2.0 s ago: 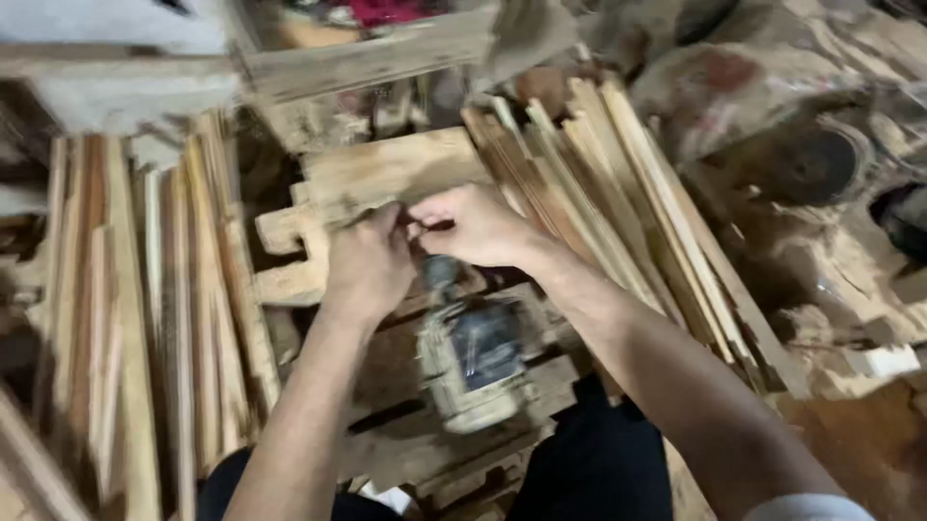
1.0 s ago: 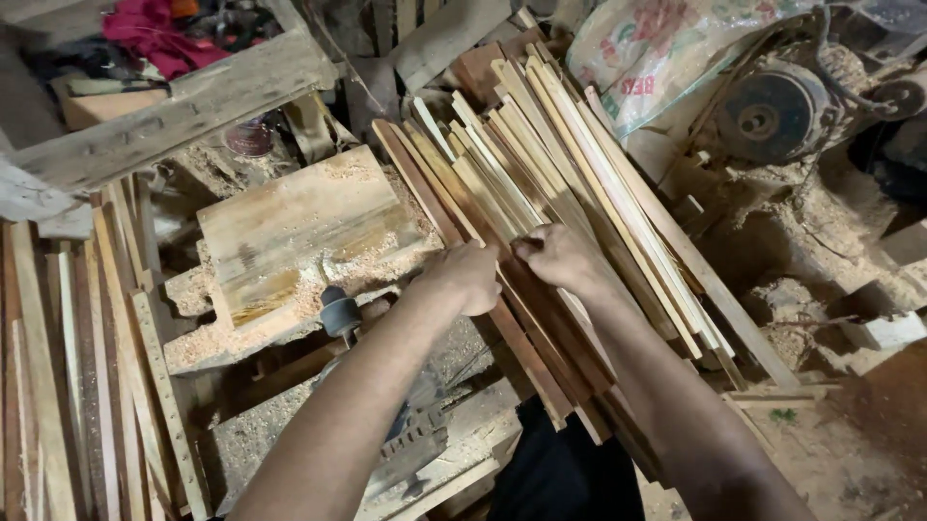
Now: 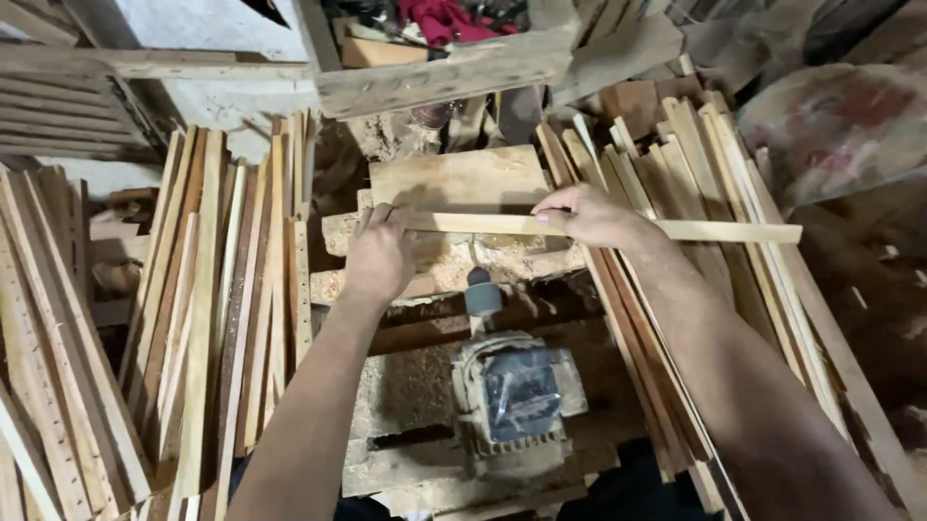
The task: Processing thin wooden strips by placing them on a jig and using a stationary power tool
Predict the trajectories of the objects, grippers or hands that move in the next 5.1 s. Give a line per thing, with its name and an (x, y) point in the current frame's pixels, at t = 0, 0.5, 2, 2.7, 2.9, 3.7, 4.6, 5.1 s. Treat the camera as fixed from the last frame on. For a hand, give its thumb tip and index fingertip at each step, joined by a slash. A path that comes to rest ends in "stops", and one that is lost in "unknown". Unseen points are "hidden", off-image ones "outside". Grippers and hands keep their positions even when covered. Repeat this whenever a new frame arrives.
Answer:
pale flat wooden strip: (587, 227) (564, 207) (540, 19) (463, 215) (503, 223) (570, 211) (588, 204) (592, 206)
left hand: (422, 238)/(413, 227) (429, 239)/(426, 223) (519, 273)/(517, 256) (441, 223)/(439, 233) (396, 248)/(384, 233) (444, 246)/(445, 226) (456, 242)/(456, 221) (456, 241)/(458, 223)
right hand: (540, 217)/(534, 218) (484, 235)/(488, 210) (511, 177)/(524, 133) (528, 235)/(521, 213) (545, 235)/(536, 212) (495, 237)/(498, 214) (500, 232)/(505, 213) (500, 230)/(506, 213)

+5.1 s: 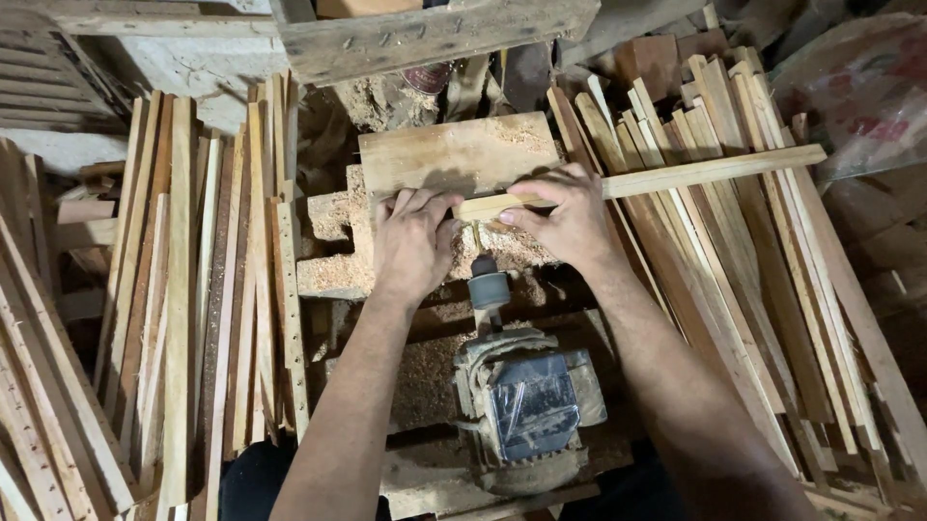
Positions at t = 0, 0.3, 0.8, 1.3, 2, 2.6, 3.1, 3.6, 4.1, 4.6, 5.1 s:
pale flat wooden strip: (611, 187) (612, 190) (612, 190) (601, 188) (599, 193) (587, 190) (586, 192) (562, 191) (529, 197) (519, 200) (511, 203)
left hand: (456, 227)/(458, 206) (456, 227)/(458, 206) (453, 224)/(457, 205) (449, 228)/(445, 207) (449, 232)/(444, 215) (441, 228)/(439, 211) (442, 232)/(437, 212) (419, 232)/(414, 207) (409, 233)/(399, 210) (449, 223)/(442, 201) (448, 226)/(439, 206)
right hand: (506, 214)/(513, 195) (505, 217)/(512, 198) (506, 216)/(513, 195) (503, 216)/(514, 195) (503, 224)/(515, 202) (497, 216)/(511, 194) (498, 220)/(513, 201) (507, 211)/(518, 188) (534, 214)/(546, 184) (509, 216)/(520, 193) (500, 216)/(512, 194)

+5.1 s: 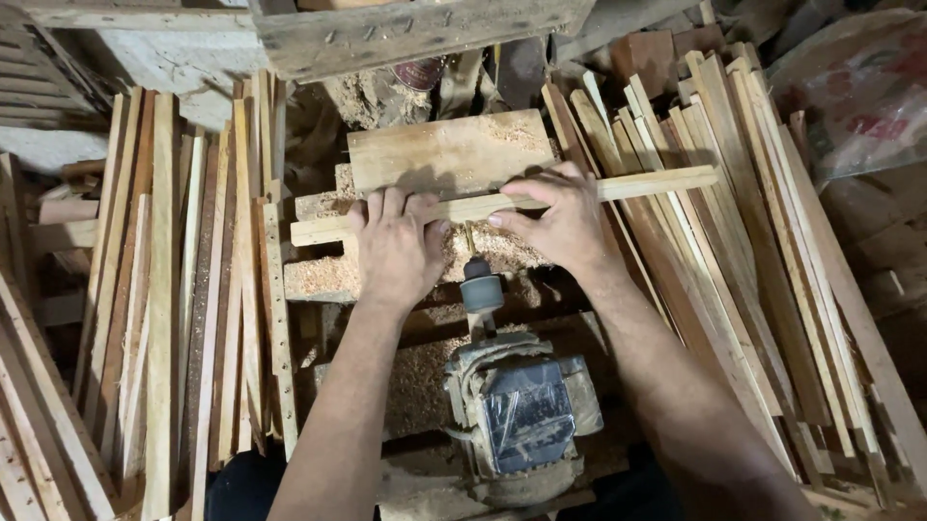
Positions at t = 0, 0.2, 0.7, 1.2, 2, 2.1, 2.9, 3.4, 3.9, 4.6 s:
pale flat wooden strip: (504, 204) (502, 204) (501, 206) (502, 208) (481, 208) (480, 209) (462, 210) (461, 212) (446, 209) (438, 215)
left hand: (440, 227)/(431, 206) (438, 226)/(429, 207) (440, 229)/(428, 208) (438, 227)/(427, 212) (433, 228)/(425, 210) (434, 228)/(425, 211) (435, 230)/(422, 209) (434, 229)/(424, 214) (422, 230)/(410, 208) (431, 229)/(422, 213)

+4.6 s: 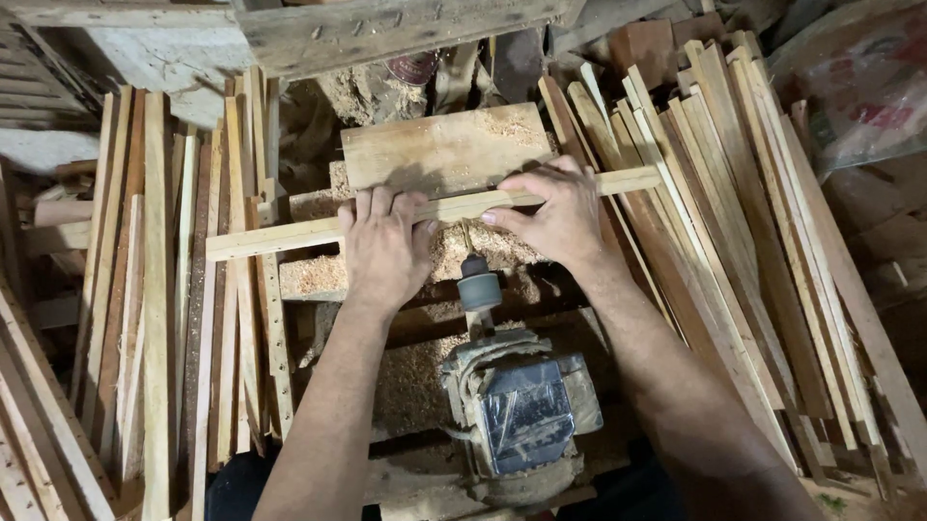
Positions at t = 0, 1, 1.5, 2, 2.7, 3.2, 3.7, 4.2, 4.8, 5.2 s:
pale flat wooden strip: (435, 213) (414, 214) (414, 219) (391, 217) (388, 223) (374, 226) (278, 235) (276, 243) (276, 246) (256, 241)
right hand: (488, 217)/(505, 193) (491, 215)/(507, 192) (492, 218)/(507, 196) (491, 212)/(507, 190) (485, 217)/(503, 196) (490, 214)/(509, 185) (486, 215)/(495, 187) (491, 216)/(499, 189) (493, 219)/(500, 194) (483, 215)/(485, 189)

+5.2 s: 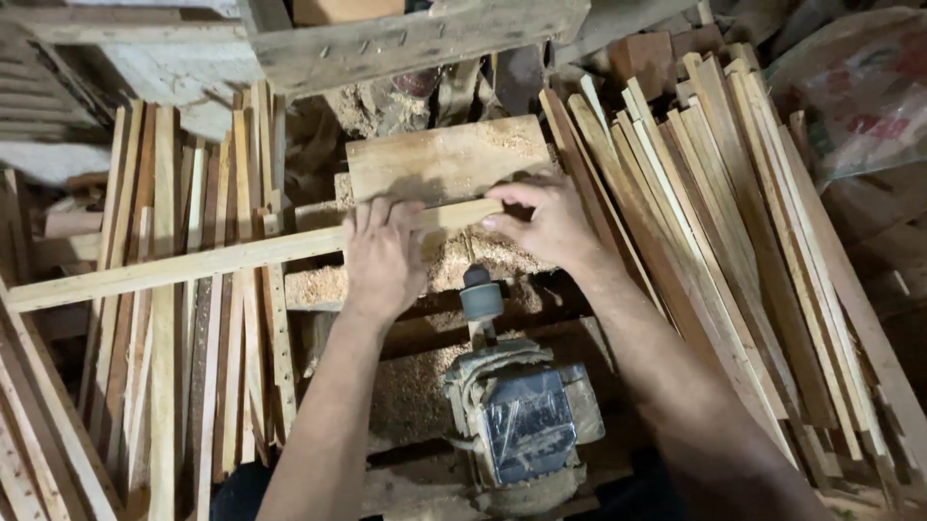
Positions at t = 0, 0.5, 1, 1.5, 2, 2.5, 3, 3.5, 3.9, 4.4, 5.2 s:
pale flat wooden strip: (261, 252) (253, 259) (253, 261) (238, 259) (234, 266) (234, 268) (331, 231) (295, 324) (210, 333) outside hidden
left hand: (418, 236)/(416, 218) (438, 239)/(432, 218) (435, 242)/(429, 223) (436, 237)/(427, 217) (437, 243)/(428, 224) (436, 244)/(428, 225) (298, 258)/(269, 225) (275, 366)/(262, 359) (208, 455)/(217, 420) (23, 506)/outside (169, 385)/(127, 336)
right hand: (483, 225)/(486, 200) (484, 230)/(488, 201) (487, 231)/(488, 202) (480, 232)/(477, 209) (483, 232)/(480, 211) (481, 240)/(479, 218) (562, 202)/(560, 174) (409, 328)/(431, 303) (178, 423)/(212, 406) outside (145, 370)/(120, 337)

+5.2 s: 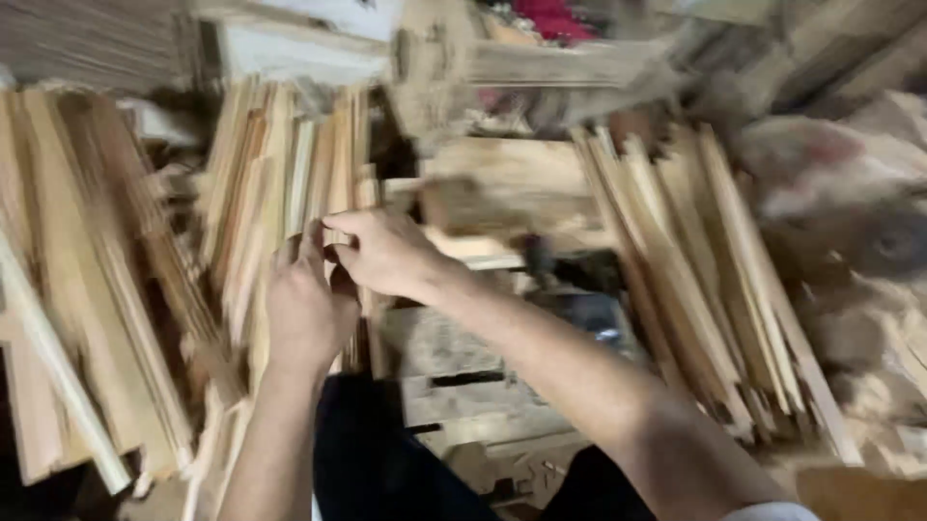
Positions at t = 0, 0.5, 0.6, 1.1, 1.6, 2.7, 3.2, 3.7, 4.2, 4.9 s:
thin whitish wooden strip: hidden hidden hidden (671, 265) (670, 285) (672, 270) (668, 268) hidden hidden hidden
thin yellowish wooden strip: hidden hidden hidden hidden hidden hidden (656, 261) (667, 263) (680, 283) hidden
reddish-brown wooden strip: hidden (619, 271) (619, 271) (619, 271) (619, 271) (619, 271) (619, 271) (619, 271) (627, 271) (643, 286)
left hand: (338, 268)/(319, 223) (633, 256)/(633, 210) (654, 265)/(647, 217) (678, 293)/(663, 263) (693, 299)/(671, 278) (669, 312)/(643, 295) (669, 305)/(640, 298) (652, 301)/(629, 300) (658, 310)/(631, 301) (668, 314)/(638, 304)
right hand: (336, 247)/(315, 223) (636, 233)/(630, 212) (653, 239)/(644, 220) (670, 273)/(658, 269) (675, 258)/(656, 276) (648, 271)/(653, 261) (666, 296)/(658, 288) (676, 259)/(661, 270) (653, 279)/(656, 270) (670, 275)/(658, 278)

